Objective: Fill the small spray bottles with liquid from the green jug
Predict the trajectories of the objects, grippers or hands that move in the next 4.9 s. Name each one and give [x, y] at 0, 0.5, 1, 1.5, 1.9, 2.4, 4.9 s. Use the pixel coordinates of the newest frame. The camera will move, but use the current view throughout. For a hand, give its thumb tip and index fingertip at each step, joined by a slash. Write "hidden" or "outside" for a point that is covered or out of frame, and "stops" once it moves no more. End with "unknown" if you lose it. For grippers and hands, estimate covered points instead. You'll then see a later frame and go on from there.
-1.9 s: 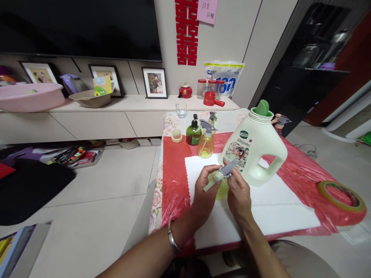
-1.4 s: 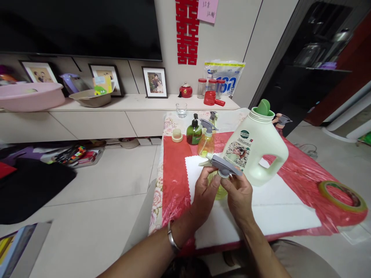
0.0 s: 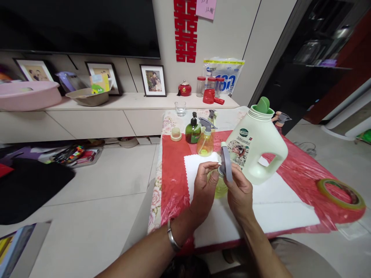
yellow spray bottle: [220, 186] [220, 187] [217, 181] [217, 175] [240, 173] [231, 170] [285, 145]
left hand: [218, 171]/[218, 167] [219, 173]/[220, 167] [222, 196]/[214, 166] [221, 187]/[209, 165] [216, 177]/[227, 168] [215, 182]/[219, 166] unknown
right hand: [224, 176]/[222, 166] [223, 175]/[223, 166] [221, 180]/[220, 165] [208, 183]/[223, 161] [236, 183]/[252, 154] [234, 185]/[252, 158] [298, 143]/[299, 143]

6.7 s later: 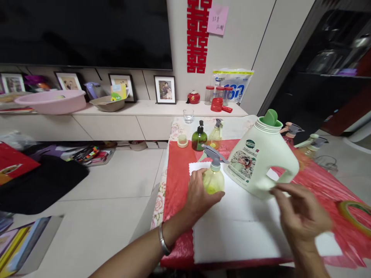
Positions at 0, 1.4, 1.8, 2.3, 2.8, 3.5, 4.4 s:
yellow spray bottle: [213, 181] [221, 204] [223, 201] [248, 203] [249, 199] [223, 186] [229, 186]
gray trigger spray head: [213, 155] [204, 169] [188, 154] [190, 152] [202, 164] stops
left hand: [219, 193]/[208, 172] [213, 177]/[211, 169] [198, 160]/[194, 159] [196, 155]/[188, 160] [204, 168]/[197, 169] [231, 199]/[220, 169] [227, 196]/[220, 172]
right hand: [272, 187]/[278, 182] [234, 216]/[216, 180] [230, 217]/[223, 180] [267, 217]/[240, 179] [269, 213]/[242, 178] [231, 203]/[232, 176] [276, 167]/[282, 165]

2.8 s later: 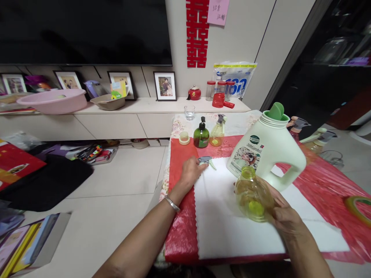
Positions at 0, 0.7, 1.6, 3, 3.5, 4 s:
yellow spray bottle: [253, 196] [227, 182] stops
pale green detergent jug: [265, 154] [265, 154] [267, 157] [352, 205] [337, 208] [335, 205]
left hand: [207, 165]/[200, 166] [235, 196]/[223, 166] [231, 193]/[223, 169] stops
right hand: [276, 211]/[247, 175] [236, 200]/[235, 173] [282, 163]/[288, 161] outside [368, 208]/[347, 175] [360, 199]/[342, 170]

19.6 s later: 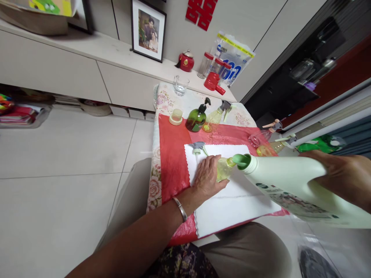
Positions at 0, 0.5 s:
pale green detergent jug: [294, 187] [295, 154]
left hand: [226, 179]/[222, 156] [211, 160]/[213, 151]
right hand: [318, 180]/[299, 163] [323, 155]/[324, 154]

